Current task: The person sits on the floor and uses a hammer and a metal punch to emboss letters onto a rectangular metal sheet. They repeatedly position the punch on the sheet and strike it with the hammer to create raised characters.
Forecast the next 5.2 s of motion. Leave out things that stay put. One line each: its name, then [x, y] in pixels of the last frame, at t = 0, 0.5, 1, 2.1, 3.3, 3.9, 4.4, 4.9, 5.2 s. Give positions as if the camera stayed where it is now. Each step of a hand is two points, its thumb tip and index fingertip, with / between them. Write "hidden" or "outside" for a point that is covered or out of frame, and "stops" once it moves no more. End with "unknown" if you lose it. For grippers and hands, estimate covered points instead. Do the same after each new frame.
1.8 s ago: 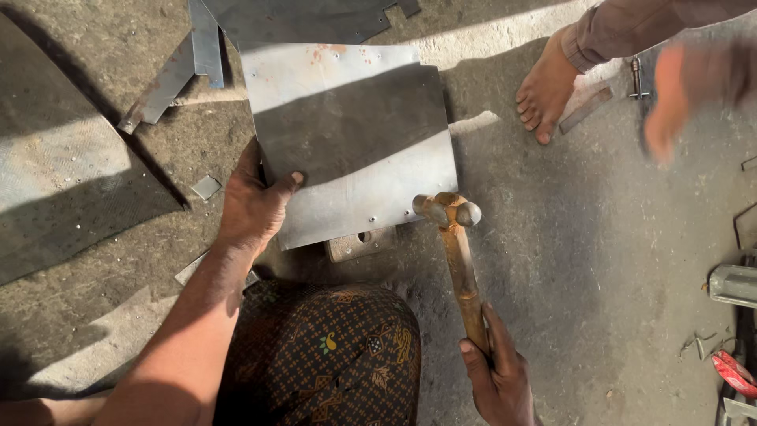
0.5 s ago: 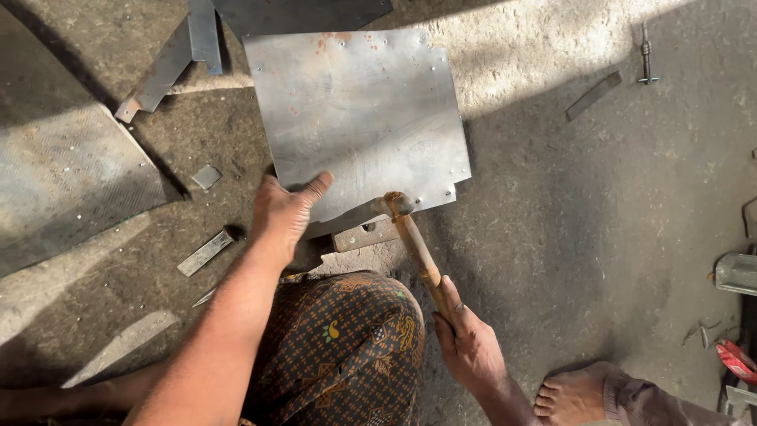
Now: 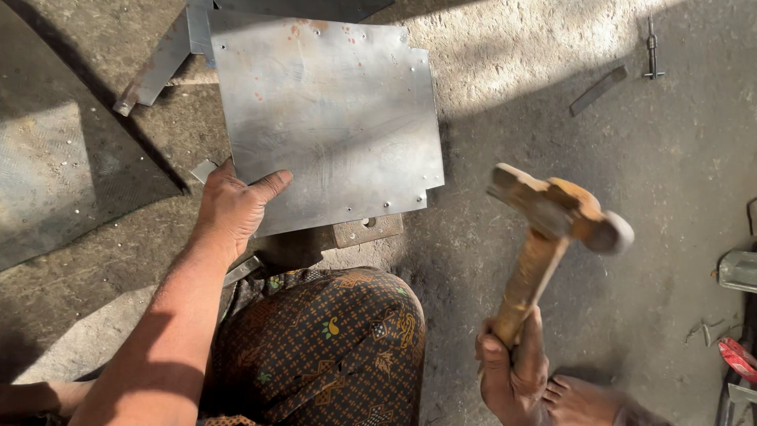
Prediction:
ball-peen hammer with wooden handle: [538, 260] [436, 251] [467, 252] [427, 249] [448, 256] [566, 186] stops
small notched metal sheet with punched holes: [328, 121] [336, 123] [308, 125] [291, 126] [289, 81] [437, 165] stops
left hand: [288, 178]/[271, 157] [294, 179]/[274, 155] [265, 183]/[248, 160] [243, 178]/[230, 157] [209, 108]/[204, 106] [40, 412]/[12, 362] outside outside outside
right hand: [494, 342]/[522, 303] [448, 314]/[463, 278] [469, 328]/[491, 289] [438, 316]/[453, 274] [452, 312]/[470, 287] [457, 255]/[471, 229] [360, 251]/[362, 221] [362, 245]/[362, 216] [366, 238]/[365, 210]

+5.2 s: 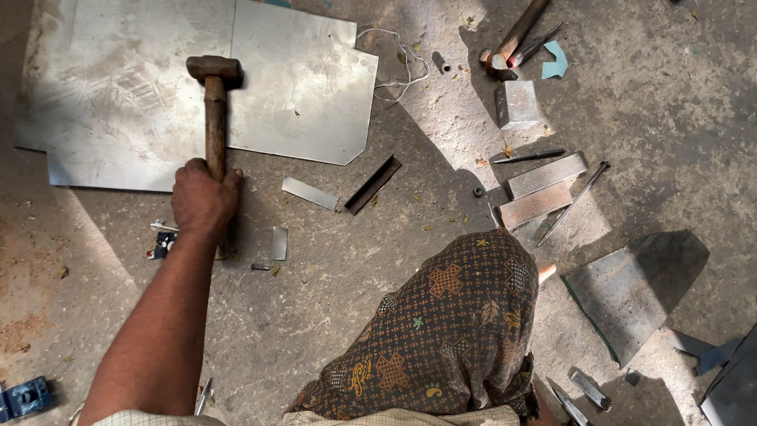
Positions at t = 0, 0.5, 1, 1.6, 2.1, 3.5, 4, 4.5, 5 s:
small sledgehammer with block head: [216, 148] [294, 208] [329, 218] [329, 218] hidden hidden hidden hidden hidden
large rust-speckled metal sheet with notched corners: [124, 83] [124, 83] [191, 77] hidden hidden outside outside stops
left hand: [237, 170]/[205, 173] [309, 235]/[282, 218] [225, 125]/[169, 138] [511, 224]/[486, 198] [557, 259]/[544, 233] outside outside [541, 341]/[550, 326] [590, 373]/[590, 356]
right hand: [532, 386]/[547, 381] [535, 376]/[549, 371] [540, 379]/[551, 374] [523, 422]/[533, 418] outside outside outside outside outside

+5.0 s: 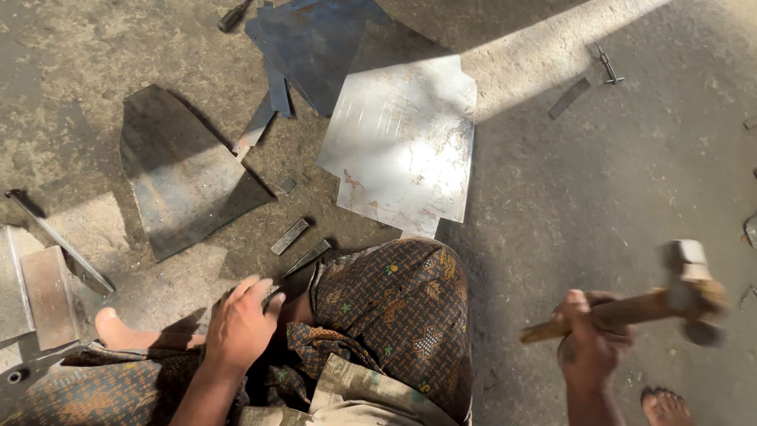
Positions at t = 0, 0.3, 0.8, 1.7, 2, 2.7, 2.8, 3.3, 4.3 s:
ball-peen hammer with wooden handle: [639, 310] [546, 309] [525, 265] [517, 258] stops
large rust-speckled metal sheet with notched corners: [402, 133] [402, 133] [402, 133] [402, 133] [388, 138] [476, 90] [512, 62] outside [416, 169]
short flat steel punch: [290, 235] [290, 235] [290, 235] [290, 235] [273, 242] [206, 266] [219, 253] [218, 232] [362, 170]
left hand: [278, 291]/[265, 277] [307, 270]/[292, 249] [318, 266]/[322, 268] [230, 264]/[220, 250] [282, 260]/[277, 250] [209, 262]/[205, 249] [222, 250]/[220, 233] [222, 223]/[225, 198] [365, 179]/[361, 180]
right hand: [573, 300]/[576, 308] [497, 293]/[494, 298] [507, 301]/[517, 299] [457, 218]/[482, 211] [449, 188]/[462, 198] [547, 136]/[535, 147] [585, 118]/[570, 131] [648, 57]/[629, 67] [499, 219]/[489, 225]

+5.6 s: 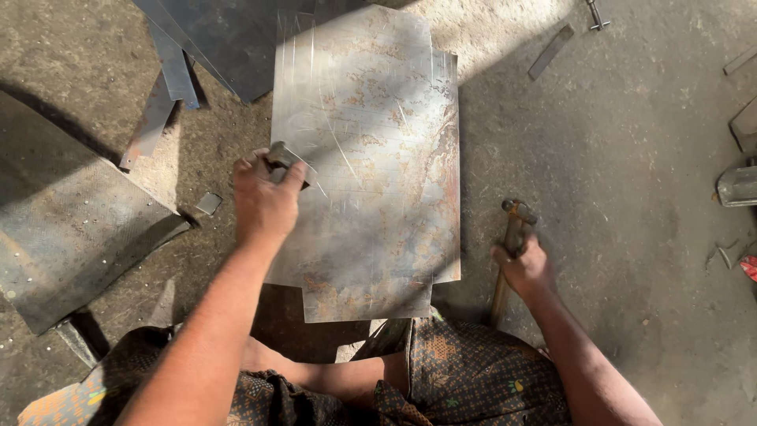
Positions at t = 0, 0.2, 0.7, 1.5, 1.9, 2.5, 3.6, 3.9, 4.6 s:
ball-peen hammer with wooden handle: [507, 254] [506, 236] [506, 236] [506, 236] [498, 241] [555, 221] [497, 214] [598, 230] [509, 222]
short flat steel punch: [291, 162] [292, 161] [289, 161] [306, 165] [309, 162] [311, 161] [316, 159] [308, 151] [308, 156]
left hand: [305, 166]/[294, 166] [291, 160]/[290, 158] [297, 159]/[285, 153] [324, 170]/[314, 169] [326, 170]/[316, 169] [330, 170]/[316, 167] [329, 161]/[318, 150] [325, 159]/[312, 151] [320, 164]/[305, 156]
right hand: [494, 250]/[517, 237] [466, 225]/[493, 203] [432, 222]/[446, 206] [472, 247]/[502, 229] [481, 296]/[496, 282] [529, 268]/[533, 261] [452, 246]/[461, 230] [467, 262]/[479, 235] [442, 248]/[455, 236]

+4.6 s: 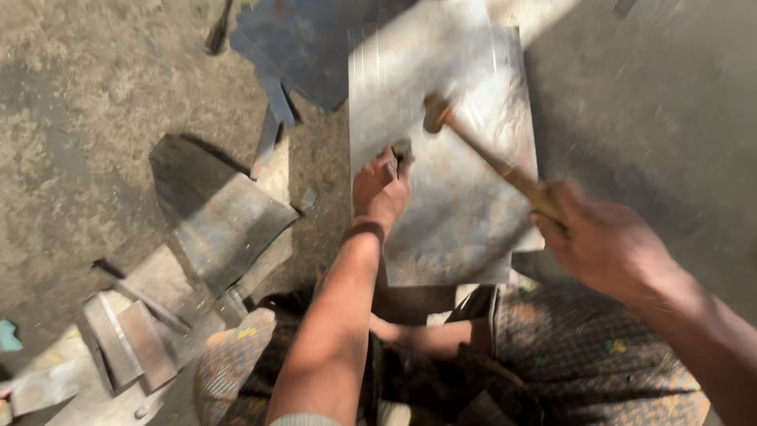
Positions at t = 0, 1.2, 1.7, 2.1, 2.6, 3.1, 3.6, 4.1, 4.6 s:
ball-peen hammer with wooden handle: [497, 163] [689, 121] [651, 117] [597, 132] [546, 158] [512, 171] [549, 210] [518, 196] [583, 194]
short flat steel punch: [401, 151] [398, 148] [412, 144] [393, 147] [398, 150] [403, 151] [425, 138] [428, 138] [436, 140]
left hand: [412, 157]/[400, 152] [411, 152]/[395, 153] [417, 154]/[404, 151] [408, 151]/[395, 152] [412, 157]/[400, 156] [413, 159]/[404, 147] [431, 152]/[432, 131] [429, 154]/[435, 139] [436, 152]/[437, 141]
right hand: [543, 225]/[558, 212] [584, 203]/[607, 177] [555, 200]/[562, 186] [569, 231]/[597, 223] [551, 252]/[569, 234] [526, 246]/[548, 248] [559, 291]/[582, 294] [560, 280]/[580, 273] [633, 253]/[650, 247]

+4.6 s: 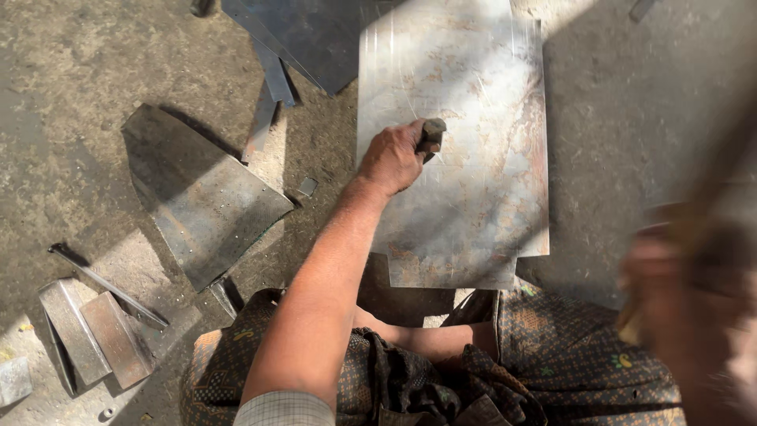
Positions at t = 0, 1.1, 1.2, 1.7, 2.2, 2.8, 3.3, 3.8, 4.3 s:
ball-peen hammer with wooden handle: [716, 189] [710, 237] [522, 168] [730, 215] [573, 178] [552, 199] [575, 167] [525, 177] [676, 228]
short flat steel punch: [432, 133] [439, 135] [443, 130] [434, 137] [425, 134] [418, 122] [422, 123] [427, 150] [430, 126]
right hand: [626, 254]/[639, 249] [595, 226]/[613, 215] [558, 225]/[580, 218] [691, 221]/[686, 220] [568, 251]/[588, 251] [550, 266]/[571, 274] [573, 250]/[590, 254] [557, 227]/[578, 230] [601, 211]/[617, 221]

